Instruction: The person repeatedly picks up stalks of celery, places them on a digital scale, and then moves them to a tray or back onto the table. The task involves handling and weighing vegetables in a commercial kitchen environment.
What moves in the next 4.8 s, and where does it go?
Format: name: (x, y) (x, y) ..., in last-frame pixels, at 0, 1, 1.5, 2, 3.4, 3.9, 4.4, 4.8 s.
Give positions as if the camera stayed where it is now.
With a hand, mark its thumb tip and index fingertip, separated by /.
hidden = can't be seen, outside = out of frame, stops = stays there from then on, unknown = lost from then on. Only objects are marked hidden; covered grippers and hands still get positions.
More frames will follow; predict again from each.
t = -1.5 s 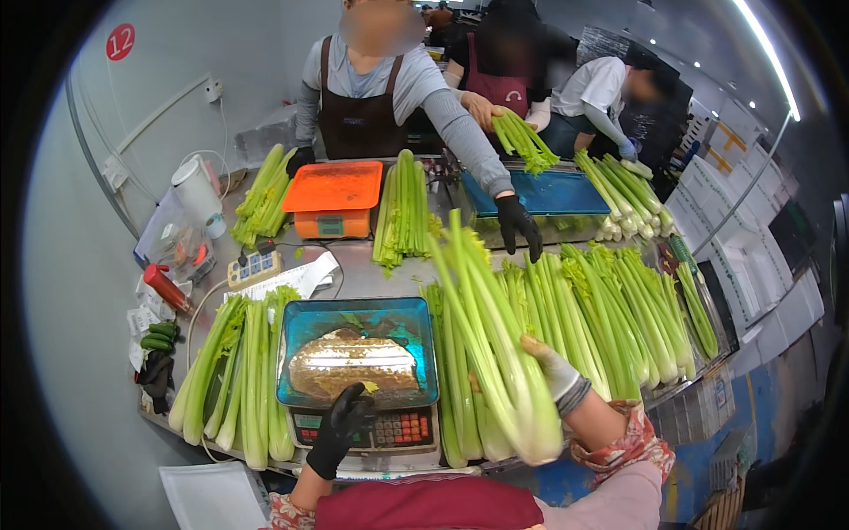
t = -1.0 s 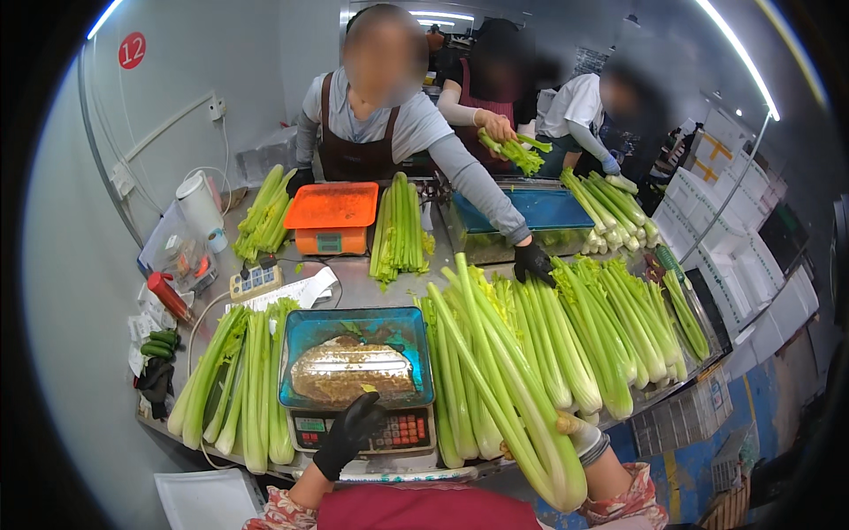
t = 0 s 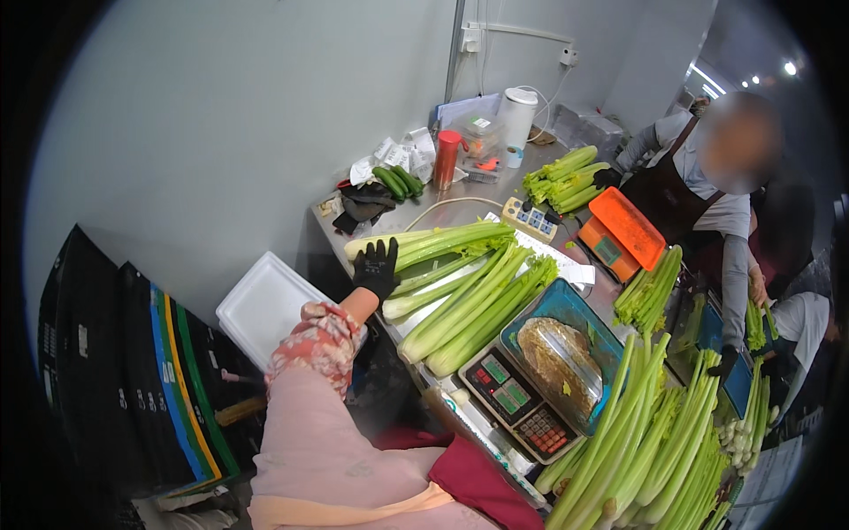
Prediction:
large celery bunch: (613, 437) (573, 433) (572, 423) (568, 420) (596, 386) (553, 350) (541, 328) (544, 328)
pale slim celery bunch: (418, 238) (418, 238) (418, 238) (421, 216) (497, 281) stops
leafy green celery bunch: hidden hidden hidden hidden (635, 461) (635, 461) (651, 466) (658, 456)
thick green celery bunch: (435, 246) (431, 266) stops
left hand: (398, 279)/(394, 240) (430, 367)/(433, 325) (407, 278)/(405, 250) (363, 238)/(377, 205) (511, 348)/(522, 344) (540, 358)/(562, 353) (529, 356)/(544, 340) (536, 365)/(546, 341)
right hand: (610, 491)/(580, 468) (581, 481)/(555, 456) (581, 471)/(553, 446) (582, 467)/(554, 440) (578, 417)/(583, 393) (566, 433)/(607, 407) (634, 505)/(632, 491) (644, 499)/(630, 465)

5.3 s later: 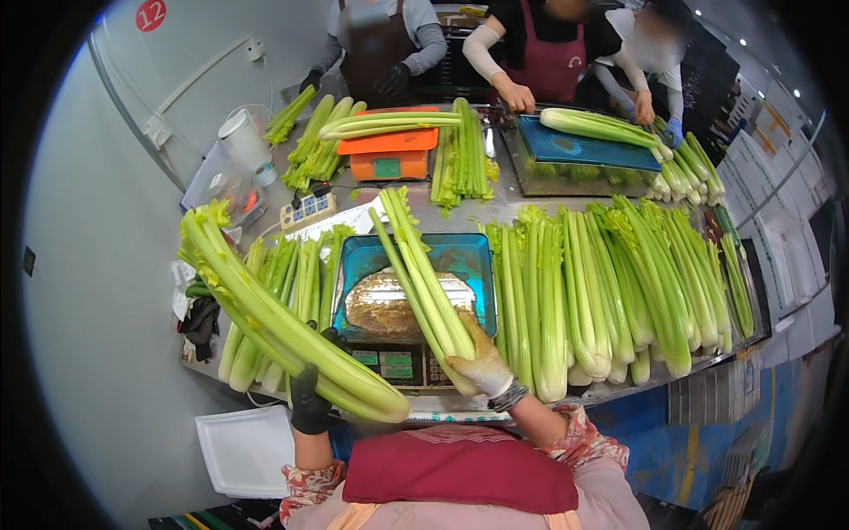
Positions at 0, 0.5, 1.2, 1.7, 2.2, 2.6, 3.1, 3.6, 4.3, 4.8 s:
large celery bunch: (283, 329) (276, 323) (373, 260) (389, 260) (396, 256) (422, 251) (449, 226) (615, 169) (600, 144) (592, 140)
leafy green celery bunch: (427, 291) (421, 292) (449, 244) stops
left hand: (311, 366)/(313, 327) (294, 362)/(304, 320) (416, 352)/(411, 292) (421, 358)/(421, 338) (429, 359)/(428, 338) (448, 359)/(449, 335) (479, 332)/(477, 298) (521, 246)/(511, 206) (431, 292)/(431, 279) (445, 299)/(442, 285)
right hand: (446, 360)/(466, 313) (444, 371)/(457, 329) (431, 403)/(451, 328) (438, 402)/(457, 333) (451, 400)/(467, 331) (467, 397)/(483, 327) (491, 375)/(491, 306) (562, 245)/(544, 232) (566, 142)/(558, 150) (562, 135)/(569, 160)

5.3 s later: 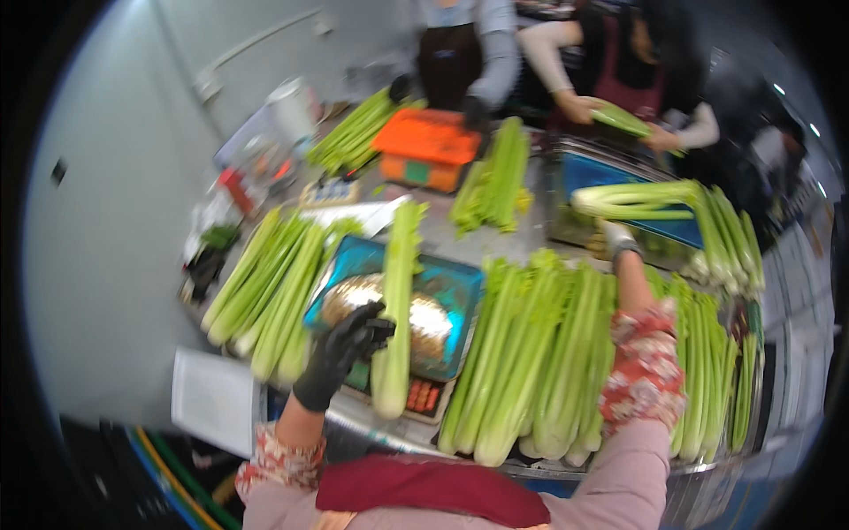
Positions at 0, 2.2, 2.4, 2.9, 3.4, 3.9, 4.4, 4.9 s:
pale slim celery bunch: (240, 269) (240, 269) (240, 269) (240, 269) (231, 279) (296, 268) (382, 308) (381, 318)
leafy green celery bunch: (397, 307) (386, 304) (387, 304) (393, 306) (402, 305) (424, 308) (416, 310) (414, 319)
left hand: (366, 331)/(378, 308) (310, 378)/(302, 342) (284, 367)/(288, 340) (241, 335)/(221, 313) (209, 309)/(220, 305) (259, 351)/(255, 321) (356, 391)/(344, 337) (293, 354)/(294, 330)
right hand: (596, 217)/(592, 229) (410, 399)/(417, 352) (408, 399)/(418, 352) (409, 400)/(421, 354) (411, 395)/(437, 350) (402, 388)/(447, 362) (378, 395)/(412, 361) (415, 396)/(442, 366)

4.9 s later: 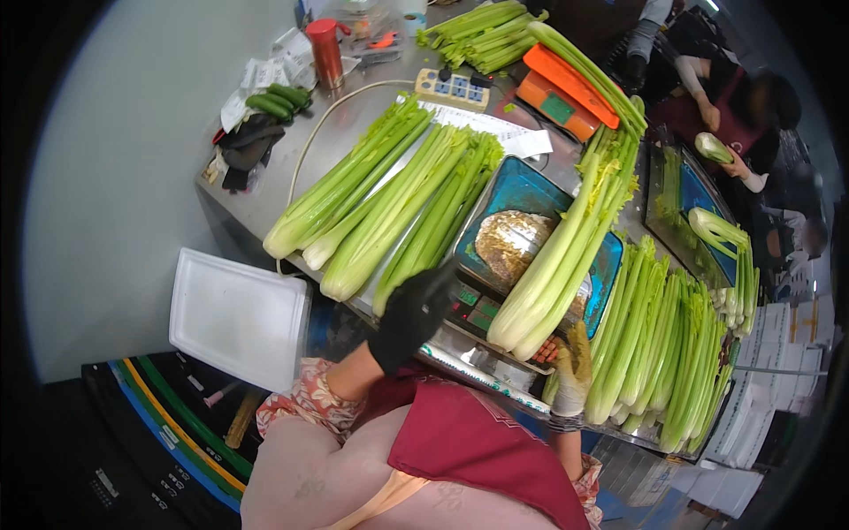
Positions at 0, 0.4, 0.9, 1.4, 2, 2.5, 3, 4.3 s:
pale slim celery bunch: (547, 262) (547, 262) (547, 262) (549, 257) (560, 259) (556, 261) (547, 237) (544, 252)
leafy green celery bunch: (570, 272) (570, 272) (570, 272) (575, 265) (588, 257) (587, 261) (587, 261) (569, 269)
single celery stalk: hidden hidden hidden hidden hidden (648, 316) (478, 210) (408, 191)
left hand: (451, 292)/(455, 259) (374, 261)/(386, 238) (416, 282)/(427, 270) (503, 322)/(506, 325) (521, 342)/(542, 317) (521, 333)/(533, 296) (489, 325)/(496, 305) (484, 313)/(493, 275)
right hand: (562, 351)/(585, 325) (579, 348)/(583, 329) (569, 358)/(571, 339) (545, 322)/(577, 286) (565, 282)/(561, 272) (588, 331)/(593, 320) (457, 255)/(472, 232) (558, 324)/(526, 310)

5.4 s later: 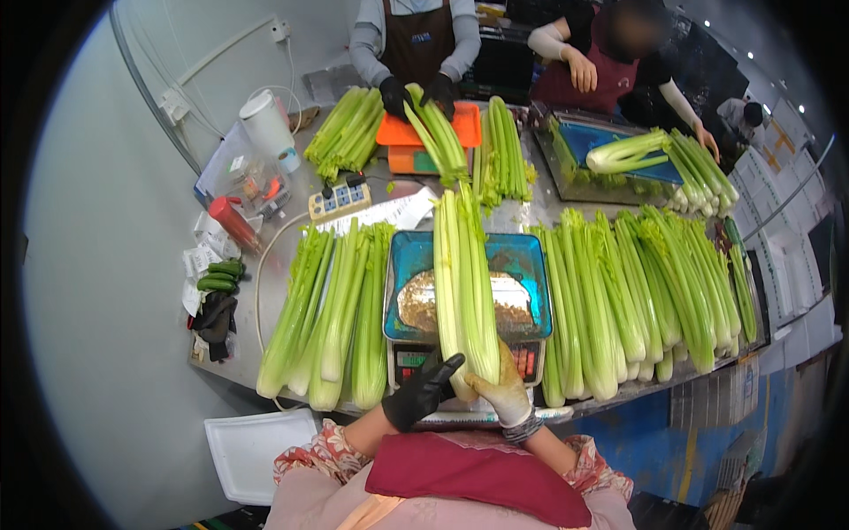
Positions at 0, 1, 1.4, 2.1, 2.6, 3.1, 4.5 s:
pale slim celery bunch: (450, 298) (446, 283) (446, 280) (456, 291) (464, 310) (452, 309) (448, 318)
leafy green celery bunch: (478, 291) (470, 303) (472, 302) (479, 307) (494, 308) (501, 308) (483, 309)
left hand: (458, 365)/(466, 346) (463, 395)/(459, 364) (459, 406)/(467, 376) (456, 390)/(460, 364) (478, 378)/(483, 363) (456, 396)/(458, 368) (433, 378)/(455, 372)
right hand: (469, 379)/(488, 337) (462, 352)/(444, 353) (464, 357)/(458, 345) (490, 355)/(471, 350) (502, 360)/(494, 353) (513, 357)/(492, 354) (483, 362)/(483, 348)

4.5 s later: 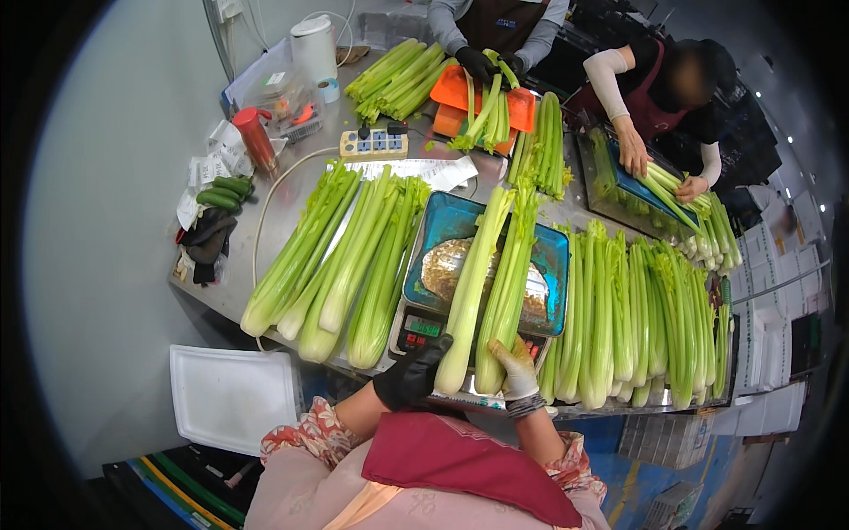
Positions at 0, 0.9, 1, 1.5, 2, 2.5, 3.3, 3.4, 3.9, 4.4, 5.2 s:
leafy green celery bunch: (507, 291) (512, 292) (512, 293) (509, 295) (507, 297) (532, 301) (515, 295) stops
left hand: (441, 350)/(464, 348) (472, 360)/(476, 344) (470, 361)/(475, 346) (445, 336)/(465, 326) (462, 353)/(467, 332) (445, 365)/(457, 332) (455, 359)/(468, 339) (452, 363)/(470, 340) (449, 377)/(465, 344) stops
right hand: (492, 344)/(493, 330) (493, 346)/(496, 330) (492, 346)/(496, 329) (510, 348)/(494, 342) (510, 350)/(497, 341) (527, 359)/(497, 352) (527, 355)/(496, 352) (514, 361)/(502, 354) (489, 357)/(502, 337) stops

